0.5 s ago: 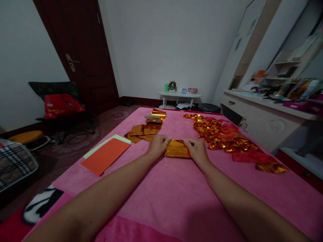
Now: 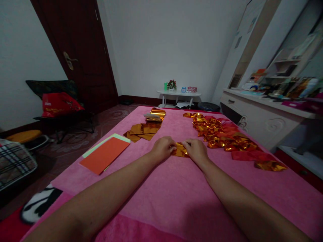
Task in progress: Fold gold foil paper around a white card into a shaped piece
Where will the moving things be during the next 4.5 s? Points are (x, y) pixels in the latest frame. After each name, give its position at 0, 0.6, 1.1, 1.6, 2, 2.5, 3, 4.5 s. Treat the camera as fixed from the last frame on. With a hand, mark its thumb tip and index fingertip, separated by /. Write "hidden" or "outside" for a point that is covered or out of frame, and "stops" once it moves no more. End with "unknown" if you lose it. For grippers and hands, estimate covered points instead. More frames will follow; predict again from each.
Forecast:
gold foil paper with white backing: (180, 150) (183, 148) (172, 145) (171, 147) (176, 150) (176, 149) (177, 152) (178, 139)
left hand: (175, 148)/(176, 147) (174, 149)/(174, 148) (198, 144)/(196, 135) (196, 143)/(192, 135) (171, 144)/(170, 138) (167, 133)/(169, 136) (173, 143)/(175, 140) (171, 138)/(166, 126)
right hand: (185, 142)/(185, 146) (164, 155)/(174, 141) (180, 161)/(180, 147) (179, 162)/(180, 147) (177, 161)/(183, 147) (181, 150)/(184, 143) (183, 151)/(182, 140) (186, 143)/(187, 130)

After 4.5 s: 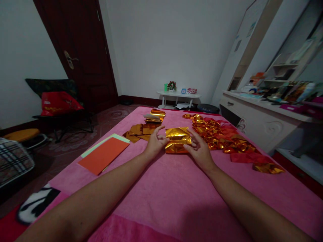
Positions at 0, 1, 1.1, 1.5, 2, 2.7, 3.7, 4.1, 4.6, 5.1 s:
gold foil paper with white backing: (178, 140) (179, 141) (179, 141) (178, 143) (178, 146) (179, 150) (177, 151) (177, 150) (177, 140) (181, 161)
left hand: (171, 139)/(165, 127) (176, 143)/(175, 144) (176, 143)/(175, 144) (175, 144)/(175, 138) (175, 143)/(176, 143) (178, 145)/(177, 148) (171, 137)/(169, 141) (171, 136)/(168, 141) (178, 141)/(177, 144) (184, 153)/(182, 153)
right hand: (186, 145)/(187, 131) (187, 143)/(187, 141) (187, 143)/(189, 140) (186, 144)/(187, 138) (186, 144)/(185, 144) (183, 146)/(184, 149) (185, 143)/(185, 147) (185, 143)/(185, 144) (177, 156)/(176, 156) (180, 145)/(181, 146)

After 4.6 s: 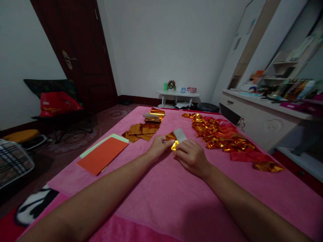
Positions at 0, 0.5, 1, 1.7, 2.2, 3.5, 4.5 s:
gold foil paper with white backing: (176, 140) (181, 160) (185, 154) (179, 150) stops
left hand: (177, 140)/(176, 144) (183, 153)/(182, 152) (181, 157)/(184, 140) (180, 162)/(180, 162) (177, 164)/(179, 164) (176, 159)/(174, 161) (176, 159)/(173, 161)
right hand: (177, 156)/(175, 155) (180, 144)/(180, 145) (183, 142)/(182, 142) (189, 148)/(183, 146) (190, 162)/(185, 161) (192, 163)/(187, 166) (190, 167)/(181, 164)

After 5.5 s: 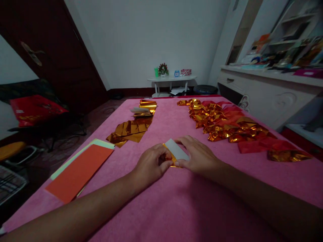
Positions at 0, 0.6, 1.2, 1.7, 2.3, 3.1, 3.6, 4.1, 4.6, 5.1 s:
gold foil paper with white backing: (174, 153) (174, 152) (180, 147) (171, 161) (177, 163) (176, 169) (175, 160) (172, 159) stops
left hand: (172, 162)/(170, 161) (171, 162)/(163, 142) (173, 143)/(169, 150) (175, 146)/(166, 146) (178, 149)/(172, 147) (181, 155)/(182, 155) (176, 182)/(180, 174) (174, 191)/(178, 180) (172, 189)/(176, 183) (174, 191)/(176, 183)
right hand: (178, 162)/(176, 143) (175, 164)/(180, 162) (172, 147)/(172, 144) (179, 151)/(183, 154) (182, 146)/(183, 150) (189, 171)/(183, 173) (188, 178)/(184, 176) (183, 171)/(182, 174) (180, 167)/(180, 170) (180, 167)/(181, 170)

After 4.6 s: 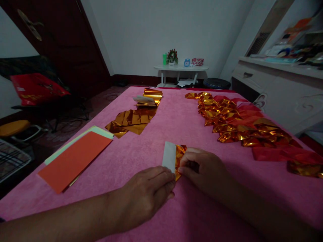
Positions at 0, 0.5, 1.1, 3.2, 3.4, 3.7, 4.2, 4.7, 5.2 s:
gold foil paper with white backing: (174, 159) (174, 158) (175, 157) (172, 190) (174, 192) (174, 189) (174, 188) (175, 185) (175, 185)
right hand: (183, 168)/(184, 171) (184, 168)/(184, 171) (189, 168)/(187, 175) (189, 219)/(182, 199) (194, 216)/(183, 201) (197, 202)/(187, 208) (185, 197)/(184, 201) (188, 191)/(189, 197) (187, 190)/(188, 195)

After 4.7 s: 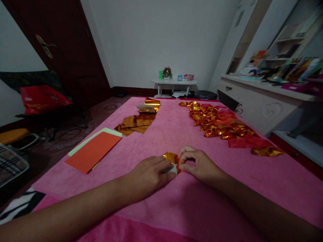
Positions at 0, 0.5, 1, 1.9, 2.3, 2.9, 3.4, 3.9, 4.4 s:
left hand: (173, 178)/(174, 175) (171, 181)/(178, 178) (172, 180)/(182, 174) (169, 181)/(182, 173) (170, 182)/(182, 172) (167, 186)/(173, 183) (154, 169)/(161, 162) (159, 172)/(163, 172) (163, 175)/(166, 177)
right hand: (182, 166)/(182, 169) (181, 166)/(182, 169) (182, 166)/(183, 168) (190, 164)/(186, 164) (188, 166)/(179, 170) (183, 172)/(183, 177) (180, 172)/(181, 175) (180, 175)/(180, 175) (174, 174)/(181, 170)

